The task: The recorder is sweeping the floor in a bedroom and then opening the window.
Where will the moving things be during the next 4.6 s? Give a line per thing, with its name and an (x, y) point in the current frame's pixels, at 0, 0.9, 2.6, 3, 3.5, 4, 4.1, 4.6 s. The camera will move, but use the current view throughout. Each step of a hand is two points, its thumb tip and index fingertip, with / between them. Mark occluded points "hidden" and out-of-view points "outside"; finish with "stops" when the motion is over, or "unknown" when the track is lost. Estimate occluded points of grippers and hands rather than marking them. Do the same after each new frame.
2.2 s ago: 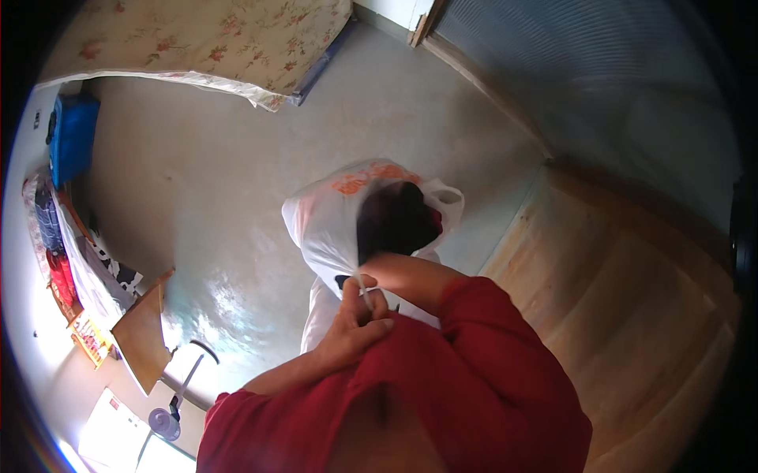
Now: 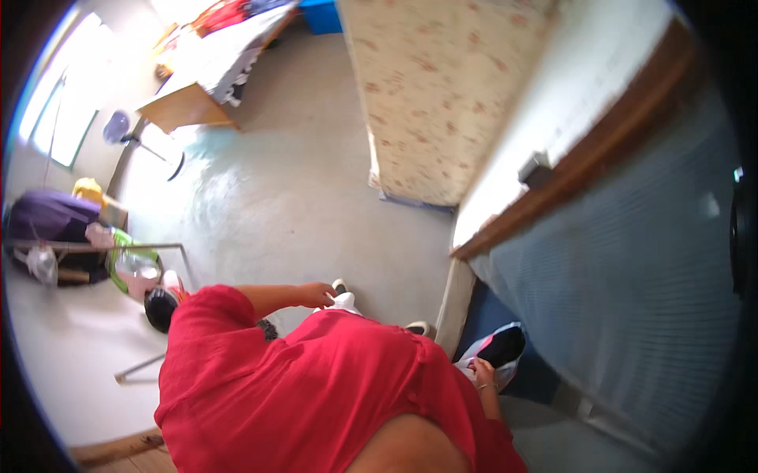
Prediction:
flat mop with metal handle: (268, 330) (268, 330) (184, 310) (177, 295) (161, 270) (143, 225) (140, 216) (132, 182)
left hand: (332, 304)/(335, 297) (239, 267)/(248, 252) (197, 288)/(195, 287) (213, 278)/(213, 279) (204, 227)/(204, 228) (188, 179)/(186, 187) (184, 170)/(183, 177) (170, 142)/(170, 145)
right hand: (475, 360)/(473, 359) (243, 272)/(235, 264) (142, 276)/(143, 273) (174, 254)/(180, 252) (174, 175)/(177, 174) (166, 138)/(167, 138) (163, 131)/(162, 132) (156, 113)/(157, 112)

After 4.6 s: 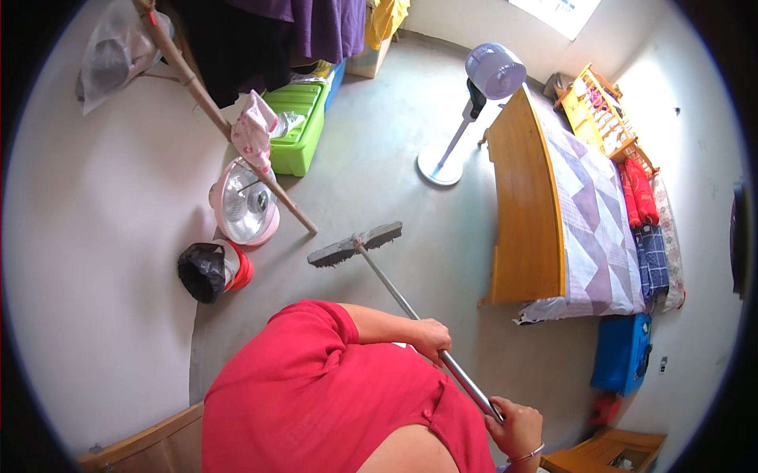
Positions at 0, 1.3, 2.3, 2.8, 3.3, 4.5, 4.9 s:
flat mop with metal handle: (361, 250) (392, 24) (394, 79) (401, 151) (407, 151) (412, 84) (398, 54)
left hand: (439, 365)/(435, 354) (412, 106)/(414, 104) (340, 157)/(337, 160) (341, 187)/(340, 190) (314, 188)/(313, 190) (325, 176)/(323, 180) (289, 181)/(289, 187)
right hand: (486, 417)/(495, 401) (429, 116)/(432, 115) (426, 174)/(426, 169) (421, 289)/(426, 282) (401, 247)/(407, 246) (437, 197)/(446, 197) (412, 127)/(420, 129)

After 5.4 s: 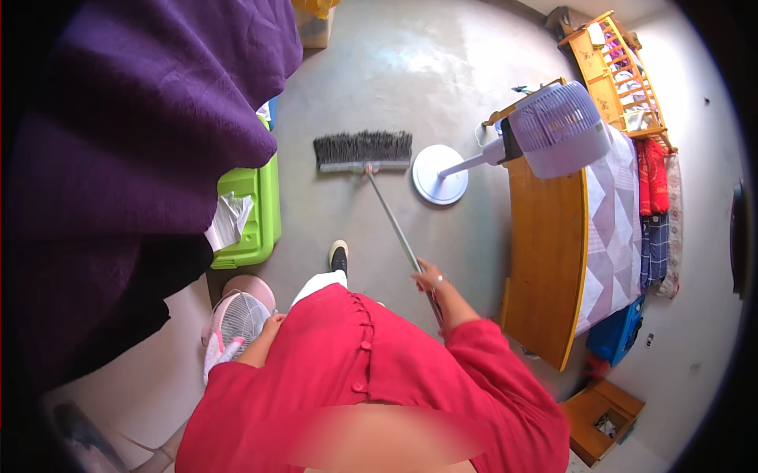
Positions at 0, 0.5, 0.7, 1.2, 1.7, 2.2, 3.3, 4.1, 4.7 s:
flat mop with metal handle: (370, 174) (403, 294) (426, 335) (436, 287) (339, 106) (297, 95) (347, 26) outside outside
left hand: (287, 317)/(290, 318) (319, 308)/(316, 305) (330, 301)/(328, 299) (319, 273)/(317, 272) (388, 195)/(400, 176) (314, 100)/(310, 97) (383, 51)/(374, 54) outside outside
right hand: (410, 275)/(415, 257) (428, 399)/(432, 385) (438, 413)/(442, 396) (471, 392)/(478, 371) (431, 246)/(433, 219) (350, 58)/(324, 29) outside outside outside

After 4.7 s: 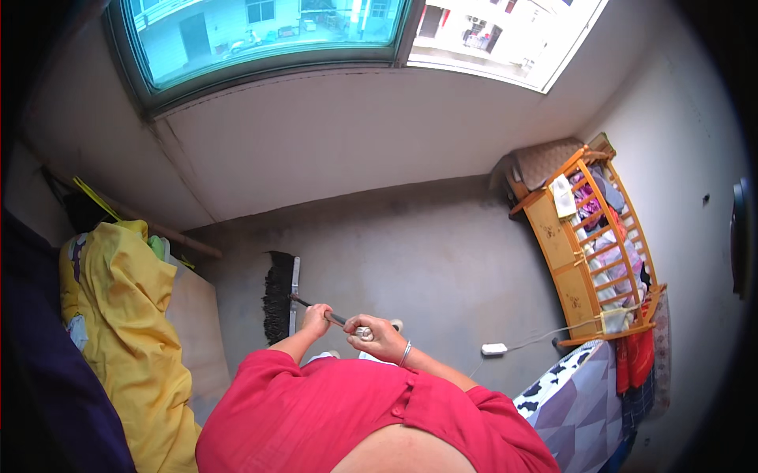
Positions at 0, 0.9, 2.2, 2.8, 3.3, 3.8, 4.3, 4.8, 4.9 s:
flat mop with metal handle: (295, 298) (299, 265) (300, 201) (267, 226) (271, 222) (312, 245) stops
sliding glass window pane with brown frame: (272, 33) (272, 33) (286, 32) (295, 23) (297, 26) (287, 25) (291, 29) (381, 20) (392, 19)
left hand: (330, 319)/(329, 311) (318, 261)/(311, 266) (308, 162)/(302, 168) (264, 190)/(253, 193) (263, 178)/(250, 182) (282, 151)/(272, 154) (335, 112)/(332, 110) (463, 33)/(465, 30) (478, 30)/(479, 26)
right hand: (351, 340)/(349, 329) (442, 58)/(440, 57) (409, 24)/(406, 21) (402, 28)/(401, 23) (404, 33)/(400, 25) (404, 31)/(404, 27) (418, 32)/(414, 26) (470, 43)/(467, 37) (480, 46)/(478, 40)

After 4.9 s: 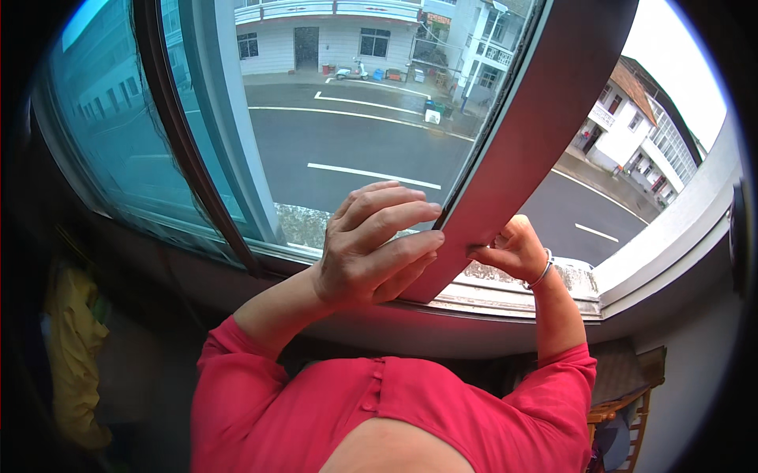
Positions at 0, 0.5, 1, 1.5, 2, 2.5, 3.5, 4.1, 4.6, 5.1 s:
sliding glass window pane with brown frame: (349, 130) (431, 149) (457, 162) (478, 162) (556, 171) (571, 156) (580, 196) stops
crumpled white tissue: hidden hidden (566, 363) (535, 354) hidden hidden (470, 395) (385, 433) (324, 383) (244, 334)
left hand: (427, 247)/(431, 235) (594, 298)/(608, 257) (599, 314)/(612, 272) (625, 315)/(633, 267) (658, 307)/(671, 277) (665, 310)/(679, 281) (524, 432)/(531, 414) outside/(331, 463) (302, 431)/(296, 424) (291, 436)/(285, 433)
right hand: (470, 253)/(474, 234) (551, 261)/(552, 238) (580, 330)/(573, 337) (542, 332)/(543, 328) (532, 361)/(529, 359) (540, 375)/(538, 372) (472, 407)/(467, 393) (396, 434)/(378, 426) (322, 381)/(319, 375) (226, 327)/(227, 326)

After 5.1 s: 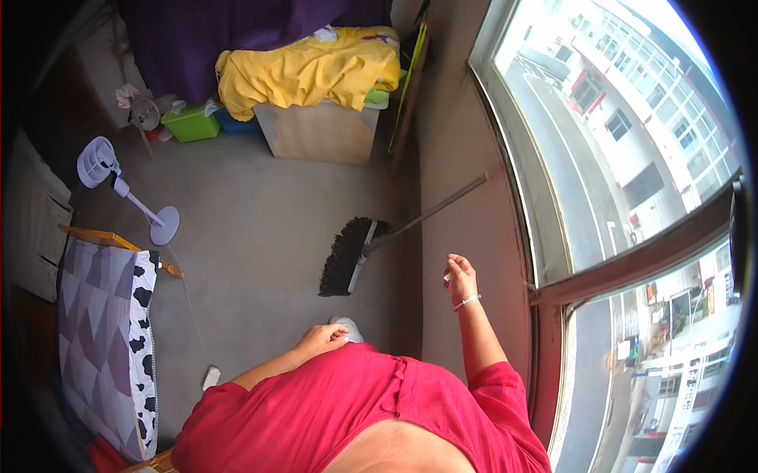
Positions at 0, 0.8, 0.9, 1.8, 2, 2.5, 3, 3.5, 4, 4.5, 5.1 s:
flat mop with metal handle: (368, 248) (371, 245) (370, 244) (291, 358) (281, 423) (312, 461) (302, 428) (243, 450) (190, 412) (236, 418) (284, 415)
crumpled white tissue: (448, 278) (471, 191) (468, 191) hidden hidden hidden hidden hidden hidden hidden hidden
left hand: (347, 340)/(346, 332) (347, 304)/(344, 303) (351, 303)/(347, 302) (283, 364)/(273, 358) (262, 411)/(251, 409) (287, 434)/(283, 437) (252, 421)/(251, 422) (197, 430)/(193, 432) (170, 400)/(166, 397) (203, 388)/(200, 389) (251, 387)/(248, 392)
right hand: (450, 259)/(449, 258) (472, 164)/(471, 170) (461, 165)/(462, 171) (245, 462)/(232, 441) (238, 467)/(216, 453) (258, 439)/(252, 441) (194, 428)/(195, 429) (144, 428)/(144, 431) (130, 403)/(127, 403) (150, 376)/(151, 377) (190, 384)/(191, 385)

